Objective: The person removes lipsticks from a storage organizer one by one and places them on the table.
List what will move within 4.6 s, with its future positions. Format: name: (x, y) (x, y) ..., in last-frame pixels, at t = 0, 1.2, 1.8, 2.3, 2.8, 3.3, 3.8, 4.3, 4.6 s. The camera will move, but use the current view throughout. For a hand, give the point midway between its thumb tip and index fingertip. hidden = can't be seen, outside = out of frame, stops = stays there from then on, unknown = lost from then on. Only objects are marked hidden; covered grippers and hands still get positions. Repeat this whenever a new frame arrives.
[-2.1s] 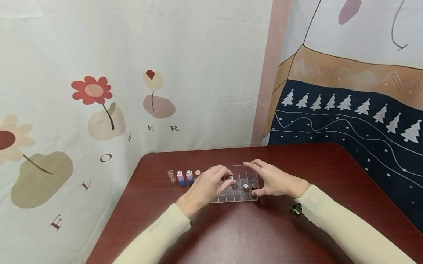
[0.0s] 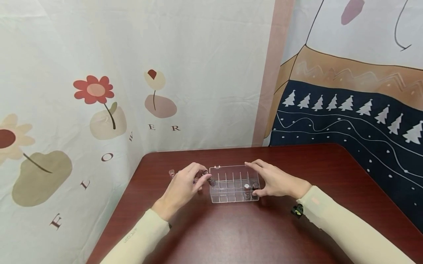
translucent pinkish-brown lipstick: (210, 179) (191, 177) (186, 176) (188, 180) (191, 184) stops
left hand: (202, 176) (182, 173) (178, 172) (181, 176) (182, 180) stops

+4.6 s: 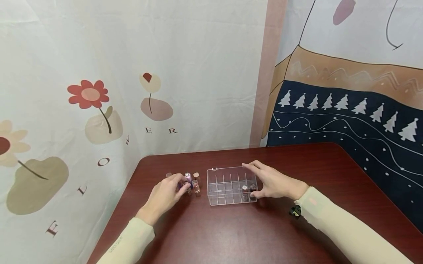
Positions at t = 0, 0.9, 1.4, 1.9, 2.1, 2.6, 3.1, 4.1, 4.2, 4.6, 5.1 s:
left hand: (181, 185) (186, 178) (204, 180) (222, 184) (227, 185) (237, 186) stops

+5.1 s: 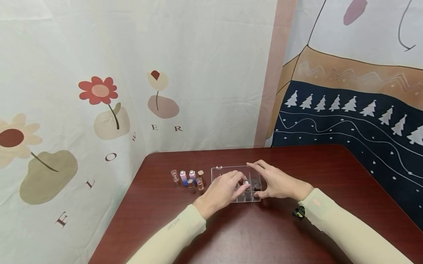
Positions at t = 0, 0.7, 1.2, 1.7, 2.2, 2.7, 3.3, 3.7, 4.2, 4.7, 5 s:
silver-topped clear lipstick: (247, 187) (243, 183) (234, 181) (223, 177) (212, 174) (200, 171) (187, 174) (180, 176) (182, 183) stops
left hand: (241, 185) (237, 182) (226, 180) (215, 176) (204, 173) (192, 171) (179, 172) (172, 175) (175, 182) stops

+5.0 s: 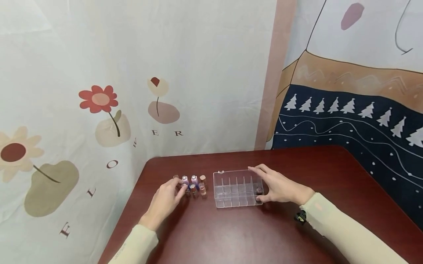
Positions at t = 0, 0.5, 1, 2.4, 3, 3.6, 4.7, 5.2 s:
black lipstick with clear cap: (258, 194) (258, 194) (258, 194) (258, 194) (258, 194) (257, 194) (256, 189) (253, 186)
left hand: (179, 187) (175, 184) (188, 180) (245, 190) (252, 190) (254, 192) (250, 185) (246, 182)

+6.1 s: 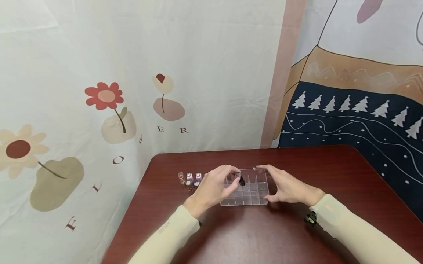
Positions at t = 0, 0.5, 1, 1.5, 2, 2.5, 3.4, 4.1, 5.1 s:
black lipstick with clear cap: (241, 179) (226, 177) (209, 177) (195, 177) (184, 178) (180, 181) (180, 187) stops
left hand: (232, 177) (218, 173) (200, 173) (186, 172) (175, 174) (170, 176) (172, 184) (173, 185) unknown

